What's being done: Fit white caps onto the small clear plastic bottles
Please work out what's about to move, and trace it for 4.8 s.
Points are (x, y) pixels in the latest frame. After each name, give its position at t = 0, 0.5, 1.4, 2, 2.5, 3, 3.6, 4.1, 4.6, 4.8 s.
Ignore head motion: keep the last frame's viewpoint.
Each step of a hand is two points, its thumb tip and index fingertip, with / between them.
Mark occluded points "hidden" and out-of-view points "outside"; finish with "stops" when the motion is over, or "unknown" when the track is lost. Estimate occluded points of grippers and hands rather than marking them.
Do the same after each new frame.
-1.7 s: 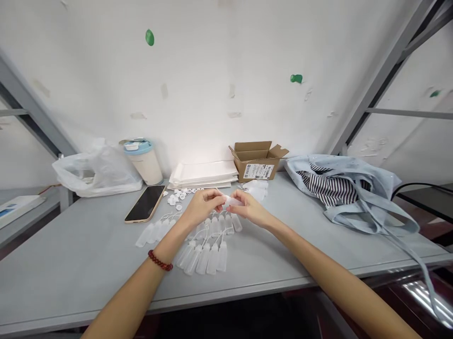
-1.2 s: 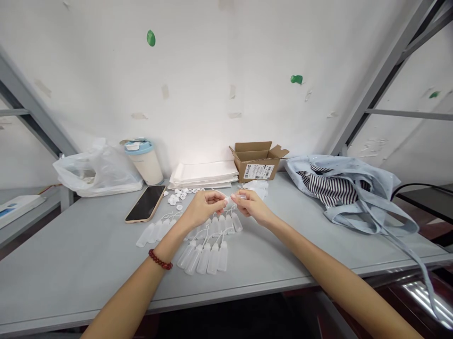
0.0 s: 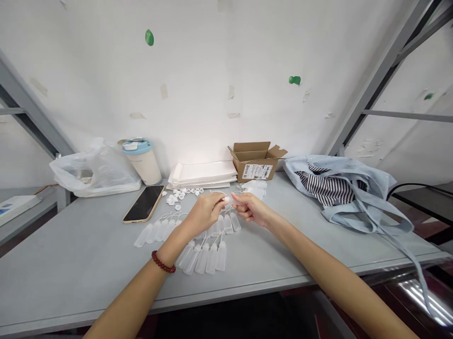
small clear plastic bottle: (232, 202) (231, 202) (238, 190) (256, 183) (258, 181) hidden hidden hidden hidden hidden
small clear plastic bottle: (236, 223) (236, 223) (236, 223) (236, 223) (236, 223) (236, 223) (236, 222) (237, 216) (237, 200) (238, 198)
white bottle cap: (226, 200) (226, 200) (231, 189) hidden hidden hidden hidden hidden hidden hidden
left hand: (226, 201)/(226, 209) (227, 197)/(224, 209) (224, 196)/(225, 199) (194, 186)/(195, 187) (190, 193)/(196, 189) (190, 201)/(202, 194) (197, 194)/(199, 192) (198, 196)/(201, 191) (205, 200)/(213, 201) (210, 200)/(213, 195)
right hand: (231, 193)/(238, 207) (229, 197)/(231, 202) (239, 184)/(244, 197) (255, 182)/(253, 179) (255, 183)/(255, 177) (245, 191)/(245, 196) (237, 221)/(245, 225) (238, 216)/(246, 220) (239, 203)/(239, 205) (238, 203)/(237, 204)

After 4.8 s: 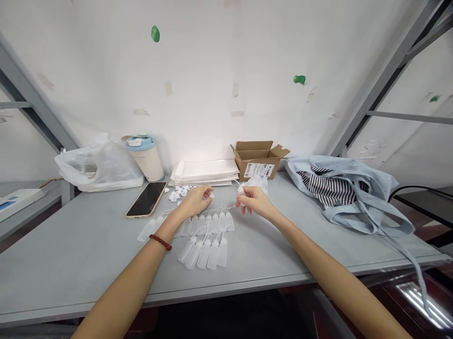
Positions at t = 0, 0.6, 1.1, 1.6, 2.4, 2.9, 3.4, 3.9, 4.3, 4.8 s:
small clear plastic bottle: (241, 196) (235, 203) (234, 200) (234, 201) (235, 199) (234, 194) (235, 198) (234, 194) stops
white bottle cap: (211, 195) (231, 201) (226, 199) (226, 200) (230, 198) (225, 195) (228, 196) (226, 195) (227, 197) (229, 192)
left hand: (212, 198)/(214, 193) (231, 199)/(233, 201) (229, 198)/(227, 202) (230, 203)/(230, 198) (232, 200)/(234, 202) (229, 191)/(226, 202) (233, 198)/(231, 201) (231, 189)/(229, 202) (231, 191)/(228, 207) (227, 194)/(227, 199)
right hand: (240, 201)/(239, 202) (236, 209)/(238, 212) (235, 206)/(234, 197) (229, 204)/(234, 201) (234, 191)/(242, 201) (234, 195)/(232, 191) (236, 189)/(244, 200) (235, 194)/(230, 191) (235, 193)/(231, 192) (238, 187)/(237, 195)

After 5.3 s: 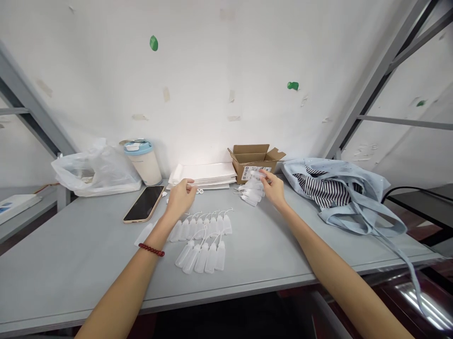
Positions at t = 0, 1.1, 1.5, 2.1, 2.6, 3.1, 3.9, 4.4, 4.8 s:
small clear plastic bottle: (220, 256) (220, 256) (220, 258) (229, 250) (229, 210) (231, 204) (226, 207) (230, 202) (231, 201)
white bottle cap: hidden (180, 204) (192, 202) (212, 196) (216, 198) (221, 199) (219, 206) (224, 200) (222, 200)
left hand: (196, 186)/(195, 182) (178, 206)/(181, 204) (180, 206)/(184, 205) (202, 201)/(214, 195) (208, 202)/(215, 204) (224, 202)/(221, 199) (225, 202)/(220, 211) (227, 200)/(227, 201) (226, 198)/(222, 208)
right hand: (262, 177)/(260, 170) (237, 212)/(241, 219) (224, 252)/(239, 259) (230, 250)/(244, 255) (227, 210)/(234, 223) (231, 195)/(237, 209) (226, 207)/(222, 207) (230, 196)/(235, 208) (228, 202)/(228, 202)

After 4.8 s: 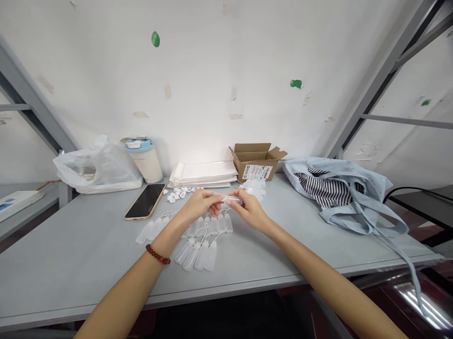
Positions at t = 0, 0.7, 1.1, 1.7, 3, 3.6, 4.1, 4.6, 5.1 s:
small clear plastic bottle: (231, 200) (230, 200) (232, 197) (233, 201) (256, 188) hidden hidden hidden hidden
small clear plastic bottle: (210, 257) (210, 257) (210, 257) (210, 257) (210, 257) (210, 257) (210, 257) (220, 256) (228, 229)
left hand: (227, 197)/(222, 206) (229, 198)/(228, 204) (228, 194)/(227, 207) (231, 201)/(224, 215) (178, 188)/(178, 186) (175, 200)/(181, 197) (181, 201)/(185, 202) (182, 205)/(189, 204) (203, 194)/(202, 189)
right hand: (228, 200)/(229, 200) (230, 196)/(230, 203) (232, 198)/(228, 194) (231, 198)/(235, 207) (250, 188)/(249, 186) (217, 238)/(232, 245) (209, 251)/(229, 256) (219, 255)/(235, 252) (226, 225)/(238, 234)

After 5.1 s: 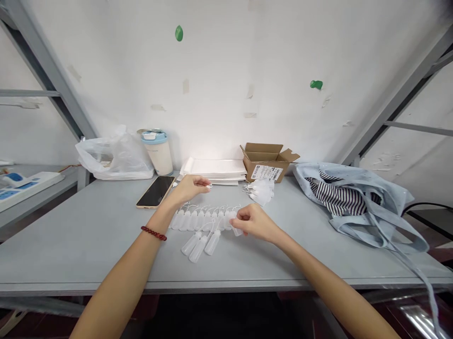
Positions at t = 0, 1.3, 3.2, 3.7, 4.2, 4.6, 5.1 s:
small clear plastic bottle: (236, 226) (242, 204) (234, 192) (235, 193) (230, 189) (231, 194) (230, 196)
white bottle cap: (209, 186) (230, 200) (225, 187) (226, 188) (223, 186) (225, 191) (223, 194)
left hand: (212, 189)/(211, 185) (232, 201)/(231, 197) (232, 188)/(229, 187) (232, 189)/(229, 189) (229, 185)/(226, 187) (230, 186)/(228, 189) (232, 188)/(225, 192)
right hand: (234, 222)/(245, 233) (241, 207)/(247, 216) unknown

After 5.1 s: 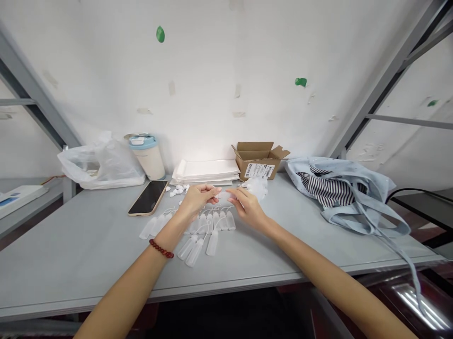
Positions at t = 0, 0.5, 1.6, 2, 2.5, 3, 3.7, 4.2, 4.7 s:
small clear plastic bottle: (224, 197) (228, 196) (228, 196) (229, 196) (232, 199) (227, 199) (233, 200) (249, 182) (256, 179)
white bottle cap: (217, 195) (220, 194) (221, 193) (224, 193) (226, 197) (227, 198) (228, 199) hidden hidden
left hand: (225, 188)/(220, 193) (225, 190)/(223, 193) (227, 190)/(224, 199) (229, 191)/(228, 197) (230, 194)/(223, 208) (228, 189)/(223, 206) (232, 195)/(221, 210) (205, 190)/(206, 194) (186, 200)/(180, 202)
right hand: (232, 199)/(224, 192) (234, 195)/(228, 190) (233, 193)/(229, 189) (235, 190)/(232, 193) (235, 189)/(237, 196) (229, 200)/(224, 195) (231, 195)/(236, 205) (246, 182)/(242, 177) (254, 179)/(253, 172)

